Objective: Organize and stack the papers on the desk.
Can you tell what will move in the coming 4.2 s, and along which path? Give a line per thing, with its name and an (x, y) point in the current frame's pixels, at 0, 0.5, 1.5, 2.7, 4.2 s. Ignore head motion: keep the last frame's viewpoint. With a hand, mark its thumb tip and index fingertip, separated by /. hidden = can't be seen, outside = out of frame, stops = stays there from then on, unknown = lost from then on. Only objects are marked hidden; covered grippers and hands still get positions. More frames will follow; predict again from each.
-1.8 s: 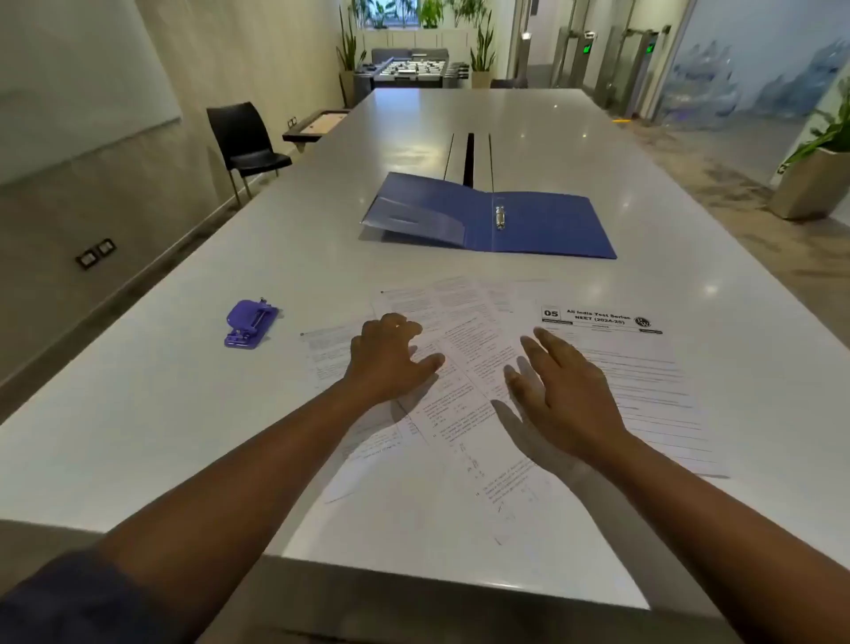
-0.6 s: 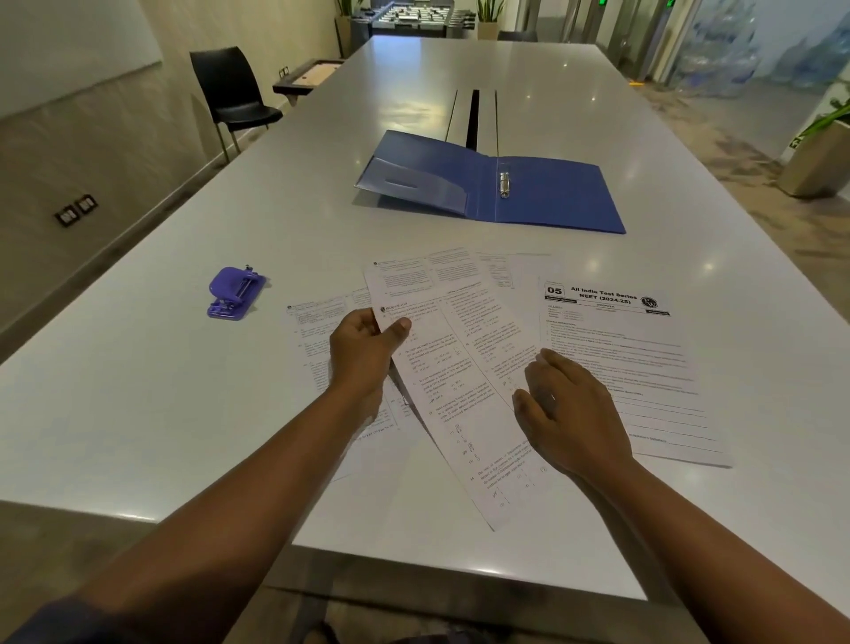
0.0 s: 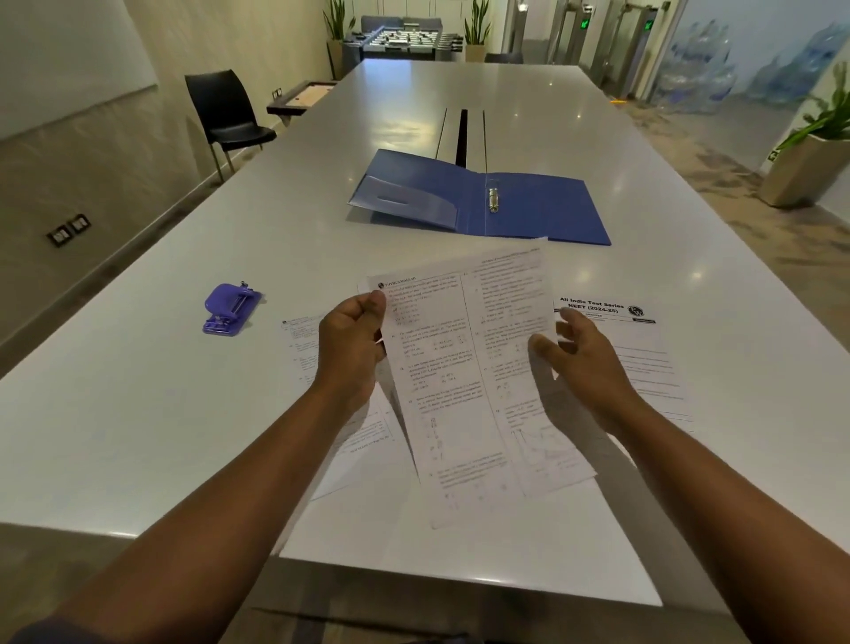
printed question sheet with graph: (475, 374) (494, 344) (488, 370) (460, 345) hidden
test series cover sheet: (632, 356) (632, 356) (627, 380) (659, 332) (557, 284)
left hand: (380, 299)/(394, 304) (439, 342)/(436, 328) (440, 352)/(436, 335) (392, 312)/(406, 324) (436, 265)/(433, 253)
right hand: (531, 333)/(543, 312) (559, 326)/(549, 330) (622, 391)/(682, 390) (719, 322)/(716, 345) (572, 294)/(575, 267)

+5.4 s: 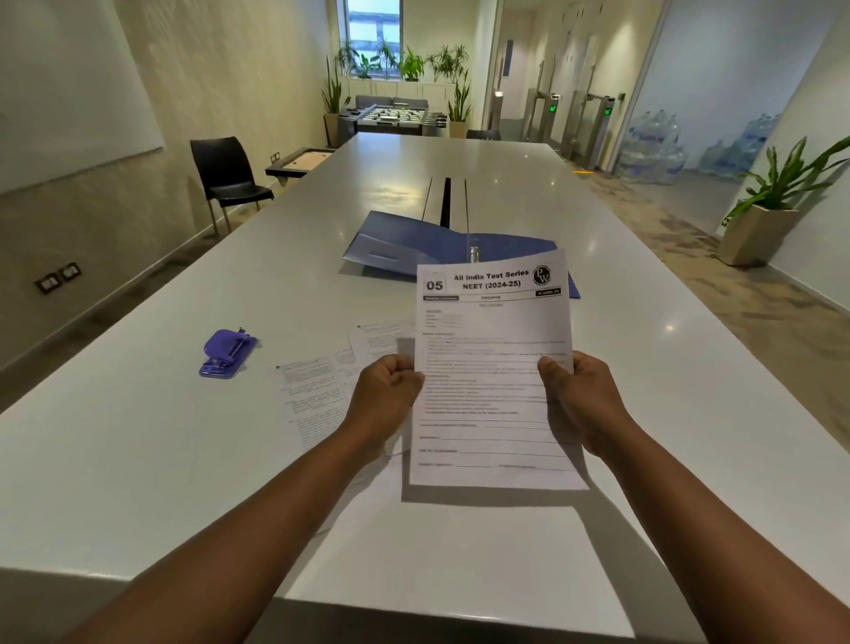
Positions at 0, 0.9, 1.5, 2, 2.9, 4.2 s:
test series cover sheet: (494, 372) (438, 383) (443, 381) (455, 365) hidden hidden
two-column printed text sheet: (385, 343) (359, 333) (368, 317) (379, 321) (448, 309) (467, 356)
left hand: (420, 373)/(424, 363) (371, 377)/(369, 369) (375, 345)/(379, 353) (372, 294)/(369, 312) (388, 278)/(387, 277) (419, 327)/(415, 321)
right hand: (544, 356)/(535, 361) (482, 369)/(475, 377) (479, 367)/(470, 372) (493, 358)/(484, 358) (492, 330)/(487, 333) (512, 363)/(501, 338)

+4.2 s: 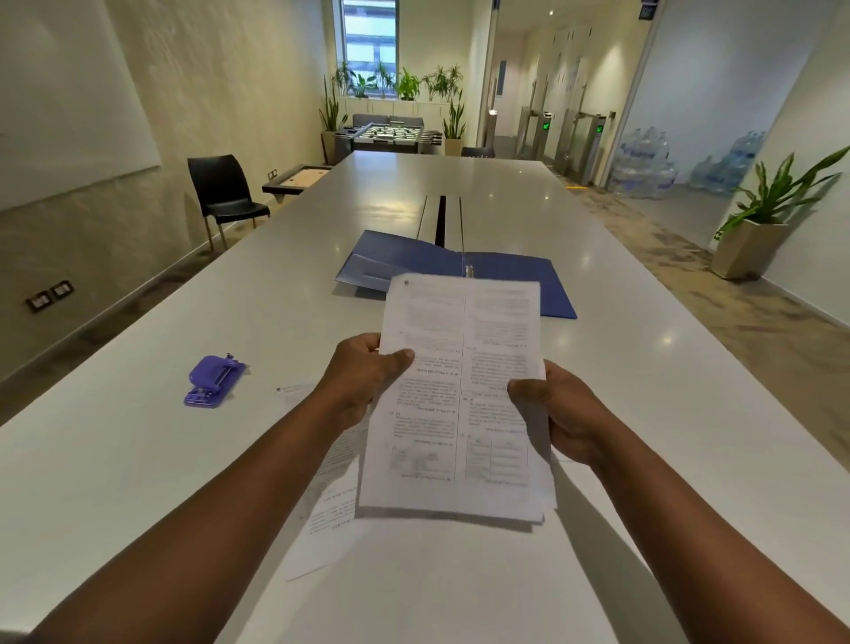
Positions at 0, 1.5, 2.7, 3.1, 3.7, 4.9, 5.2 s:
two-column printed text sheet: (461, 392) (465, 367) (474, 364) (473, 358) (425, 416) (417, 420) (411, 412)
left hand: (412, 355)/(407, 348) (385, 326)/(392, 328) (402, 365)/(407, 343) (418, 364)/(414, 344) (382, 398)/(380, 383) (375, 414)/(375, 402) (370, 407)/(368, 394)
right hand: (508, 393)/(497, 366) (510, 373)/(505, 356) (506, 401)/(497, 375) (503, 395)/(496, 367) (506, 420)/(552, 395) (544, 421)/(545, 423) (588, 407)/(584, 421)

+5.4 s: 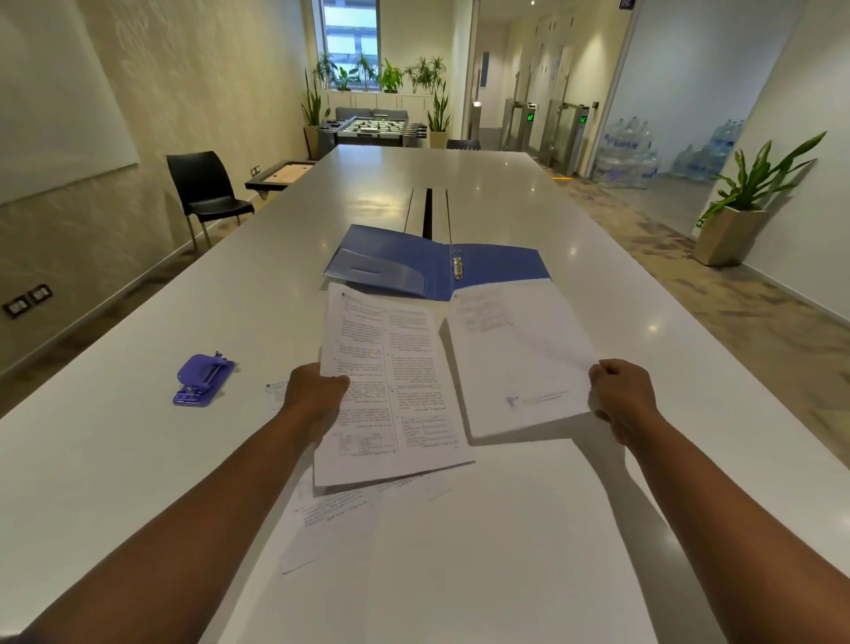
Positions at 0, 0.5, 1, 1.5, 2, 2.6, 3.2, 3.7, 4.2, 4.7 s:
two-column printed text sheet: (389, 388) (382, 359) hidden hidden hidden hidden hidden hidden hidden hidden
mostly blank printed sheet: (521, 359) (478, 331) (452, 328) (463, 315) (467, 326) (472, 337) (433, 370) (397, 417) (400, 407) (444, 377)
two-column printed text sheet: (339, 498) (339, 498) (339, 498) (339, 498) (339, 498) (339, 498) (339, 498) (278, 474) (273, 466) (273, 421)
left hand: (347, 383)/(344, 372) (376, 358)/(382, 347) (374, 304)/(403, 317) (401, 312)/(397, 306) (389, 302)/(397, 303) (413, 341)/(412, 325) (376, 370)/(371, 362) (316, 425)/(269, 394) (279, 368)/(283, 373) (288, 282)/(286, 282)
right hand: (601, 381)/(602, 389) (549, 361)/(544, 376) (505, 369)/(509, 353) (511, 346)/(510, 324) (503, 353)/(505, 329) (495, 380)/(494, 357) (468, 367)/(471, 362) (434, 412)/(436, 409) (437, 408)/(441, 404) (481, 383)/(487, 374)

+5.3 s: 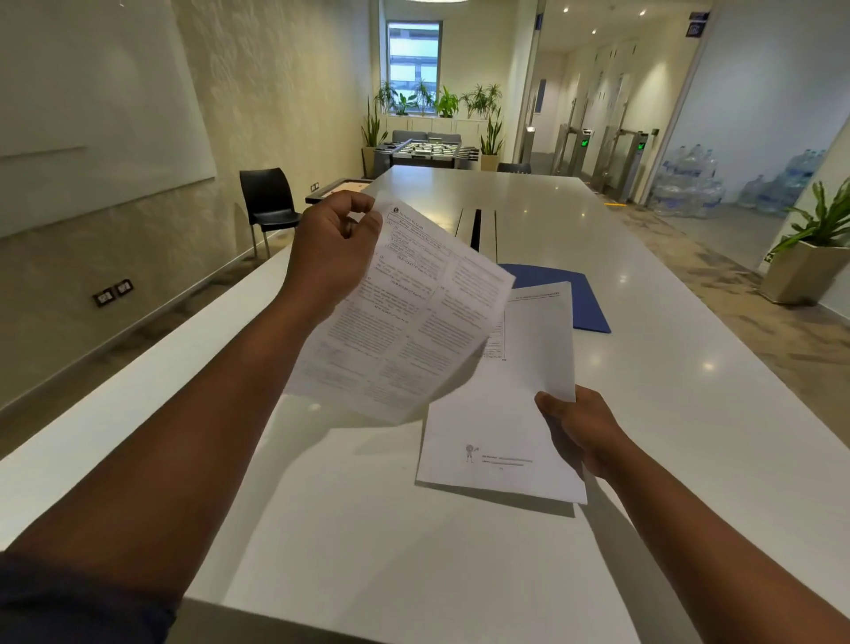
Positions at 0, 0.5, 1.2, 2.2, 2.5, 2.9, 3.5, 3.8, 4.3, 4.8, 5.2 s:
two-column printed text sheet: (398, 312) (405, 364) (465, 389) (485, 377) (487, 364) (503, 345) stops
left hand: (376, 208)/(380, 203) (373, 239)/(373, 238) (388, 311)/(388, 313) (412, 282)/(424, 283) (413, 267)/(420, 265) (443, 314)/(447, 303) (454, 339)/(456, 327) (455, 350)/(458, 339) (452, 355)/(455, 343) stops
right hand: (539, 397)/(542, 389) (527, 386)/(527, 380) (504, 386)/(500, 392) (526, 380)/(521, 362) (526, 377)/(525, 357) (542, 362)/(536, 347) (535, 382)/(530, 363) (530, 387)/(526, 364) (527, 391)/(526, 369) stops

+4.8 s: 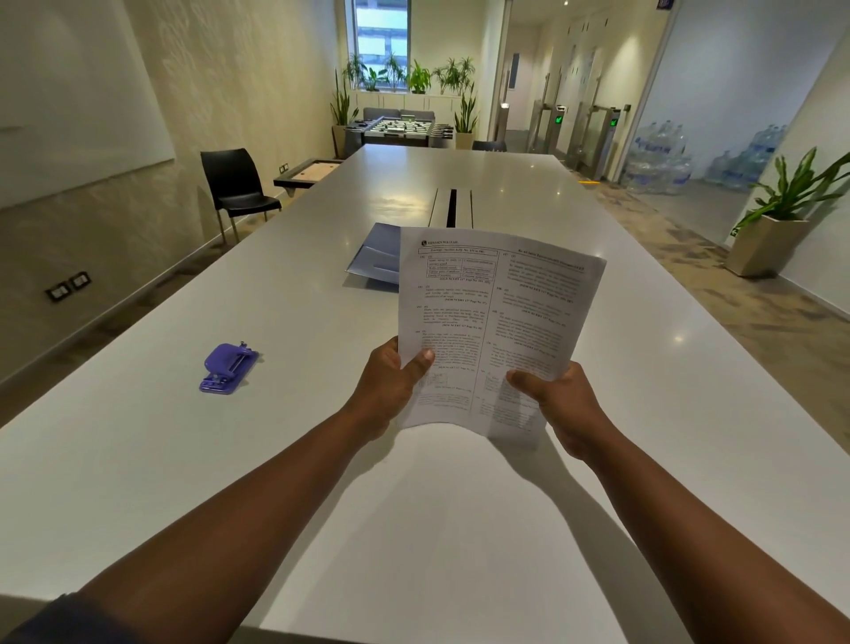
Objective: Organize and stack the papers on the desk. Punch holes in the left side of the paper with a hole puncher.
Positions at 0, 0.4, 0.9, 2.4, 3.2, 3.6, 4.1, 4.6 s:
two-column printed text sheet: (489, 336) (486, 334) (477, 341) (357, 383) (502, 383) (522, 396) (512, 390) (502, 387)
purple hole puncher: (228, 368) (228, 368) (228, 368) (224, 362) (407, 364) (436, 372) stops
left hand: (430, 346)/(434, 334) (429, 349)/(432, 333) (423, 349)/(425, 343) (215, 349)/(222, 355) (399, 356)/(401, 359) (426, 366)/(426, 367) (430, 360)/(426, 363) (432, 359)/(427, 362)
right hand: (509, 377)/(509, 354) (505, 379)/(506, 354) (509, 350)/(502, 348) (390, 377)/(383, 377) (539, 377)/(529, 377) (559, 389)/(549, 392) (548, 381)/(540, 384) (535, 379)/(528, 381)

